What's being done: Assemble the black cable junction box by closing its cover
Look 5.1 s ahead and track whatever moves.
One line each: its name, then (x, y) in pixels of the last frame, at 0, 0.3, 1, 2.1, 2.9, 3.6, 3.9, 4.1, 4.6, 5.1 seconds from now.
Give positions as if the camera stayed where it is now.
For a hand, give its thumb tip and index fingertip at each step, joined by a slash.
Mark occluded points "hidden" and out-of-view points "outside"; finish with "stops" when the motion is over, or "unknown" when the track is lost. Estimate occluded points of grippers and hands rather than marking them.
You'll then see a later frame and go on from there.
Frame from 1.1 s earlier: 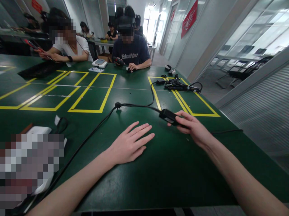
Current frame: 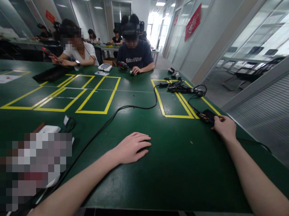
black junction box cover: (210, 114) (211, 115) (203, 117) (149, 135) (147, 136) (144, 132) stops
black junction box base: (205, 121) (205, 119) (196, 120) (143, 154) stops
circuit board with black power cable: (205, 118) (207, 117) (201, 119) (147, 148) (147, 148) (145, 142) (145, 142) (145, 141) (144, 140) (143, 139)
left hand: (148, 151)/(152, 147) (148, 151)/(152, 146) (148, 151)/(152, 146) (147, 173)/(153, 137) (146, 150)/(142, 144) (139, 145)/(143, 134) (136, 140)/(136, 140) (136, 139)/(136, 141) (135, 139)/(137, 137) (135, 137)/(136, 135)
right hand: (214, 117)/(214, 117) (206, 116)/(215, 113) (197, 120)/(200, 119) (148, 154)/(146, 141) (151, 157)/(146, 140) (155, 142)/(158, 144) (155, 142)/(156, 143) (156, 140)/(154, 141) (155, 139)/(151, 134) (155, 140)/(150, 134)

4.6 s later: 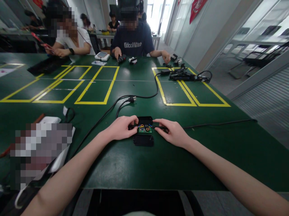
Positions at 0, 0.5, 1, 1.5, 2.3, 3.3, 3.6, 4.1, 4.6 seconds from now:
black junction box base: (144, 140) (144, 140) (144, 140) (144, 137) (144, 135) (143, 136) (144, 133) (144, 136) (144, 136)
circuit board with black power cable: (144, 129) (144, 128) (144, 140) (145, 134) (144, 133) (144, 133) (143, 130) (144, 133) (144, 133)
left hand: (136, 128)/(137, 126) (136, 127)/(136, 125) (135, 140)/(131, 138) (136, 134)/(132, 133) (137, 134)/(131, 133) (138, 132)/(132, 132) (137, 129)/(134, 130) (136, 122)/(133, 122) (138, 126)/(133, 124)
right hand: (156, 128)/(151, 123) (155, 128)/(151, 123) (155, 138)/(152, 139) (155, 133)/(151, 132) (154, 132)/(151, 130) (151, 135)/(151, 133) (151, 132)/(149, 129) (152, 128)/(145, 122) (152, 128)/(150, 128)

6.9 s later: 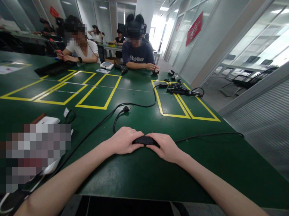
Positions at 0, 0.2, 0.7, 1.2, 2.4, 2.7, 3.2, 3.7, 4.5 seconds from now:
black junction box cover: (144, 140) (144, 141) (145, 141) (144, 141) (142, 139) (174, 115) (214, 114) (209, 116) (210, 118)
black junction box base: (144, 143) (144, 144) (145, 145) (144, 145) (141, 142) (173, 119) (212, 118) (205, 121) (204, 121)
circuit board with black power cable: (144, 142) (144, 142) (145, 143) (144, 143) (142, 140) (174, 117) (213, 116) (207, 119) (207, 119)
left hand: (143, 145)/(140, 141) (143, 146)/(141, 142) (145, 147)/(144, 138) (145, 149)/(141, 140) (148, 143)/(146, 133) (139, 127)/(141, 114) (141, 138)/(143, 135) stops
right hand: (146, 145)/(145, 140) (146, 146)/(145, 141) (148, 146)/(145, 138) (149, 148)/(146, 140) (150, 147)/(142, 136) (173, 119)/(172, 110) (205, 116)/(210, 111) (207, 118)/(211, 117) (203, 120)/(211, 115)

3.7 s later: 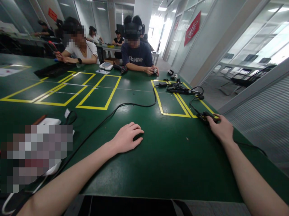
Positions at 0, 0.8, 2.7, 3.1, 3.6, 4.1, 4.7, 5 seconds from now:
black junction box cover: (209, 115) (209, 117) (207, 118) (177, 122) (147, 146) (143, 133) (141, 131) (141, 131)
black junction box base: (205, 120) (204, 120) (199, 120) (170, 129) (142, 164) (144, 159) (142, 153) (142, 151)
circuit board with black power cable: (207, 118) (207, 118) (204, 119) (173, 124) (145, 154) (144, 145) (143, 142) (143, 139)
left hand: (142, 138)/(143, 135) (142, 139)/(143, 136) (142, 139)/(144, 136) (143, 140)/(146, 131) (148, 169)/(143, 149) (146, 158)/(148, 131) (136, 140)/(135, 141) (135, 139)/(133, 140)
right hand: (207, 117)/(211, 115) (203, 119)/(210, 113) (199, 120)/(204, 119) (171, 127)/(171, 122) (144, 160)/(139, 151) (150, 142)/(145, 131) (145, 157)/(145, 151) (149, 145)/(147, 142)

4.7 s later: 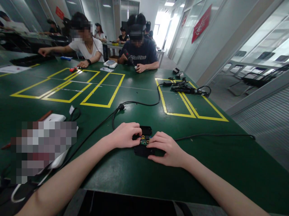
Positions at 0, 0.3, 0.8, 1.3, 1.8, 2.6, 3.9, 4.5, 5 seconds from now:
black junction box base: (144, 152) (145, 150) (145, 150) (145, 150) (144, 153) (144, 149) (145, 143) stops
circuit board with black power cable: (145, 140) (145, 138) (144, 141) (144, 146) (144, 147) (144, 145) (145, 140) stops
left hand: (139, 139)/(137, 139) (138, 137)/(136, 139) (136, 140)/(133, 141) (134, 149)/(133, 147) (134, 150)/(134, 148) (136, 149)/(133, 145) (137, 137)/(140, 127) (137, 133)/(141, 123) (134, 133)/(140, 130)
right hand: (147, 156)/(147, 150) (151, 144)/(150, 141) (155, 140)/(152, 139) (154, 146)/(146, 143) (154, 153)/(147, 143) (151, 149)/(155, 145) (152, 134)/(148, 133) (154, 134)/(151, 131) (154, 134)/(147, 129)

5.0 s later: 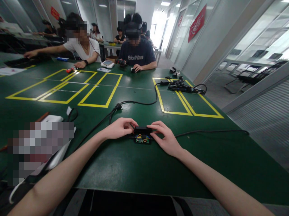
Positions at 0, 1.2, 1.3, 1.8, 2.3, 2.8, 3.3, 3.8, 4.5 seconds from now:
black junction box cover: (143, 131) (143, 137) (143, 137) (146, 138) (143, 137) (146, 141) (146, 140) stops
circuit board with black power cable: (143, 139) (142, 140) (143, 140) (146, 141) (143, 139) (146, 143) (146, 142) stops
left hand: (132, 132)/(137, 129) (136, 131)/(138, 135) (137, 134)/(138, 135) (137, 138)/(138, 137) (137, 142)/(141, 136) (140, 144)/(141, 140) (144, 144)/(142, 140) (144, 142)/(141, 139) (107, 130)/(94, 113)
right hand: (151, 133)/(145, 128) (149, 141)/(145, 138) (149, 143)/(144, 138) (148, 145)/(141, 134) (147, 141)/(141, 133) (146, 146)/(145, 141) (148, 145)/(146, 137) stops

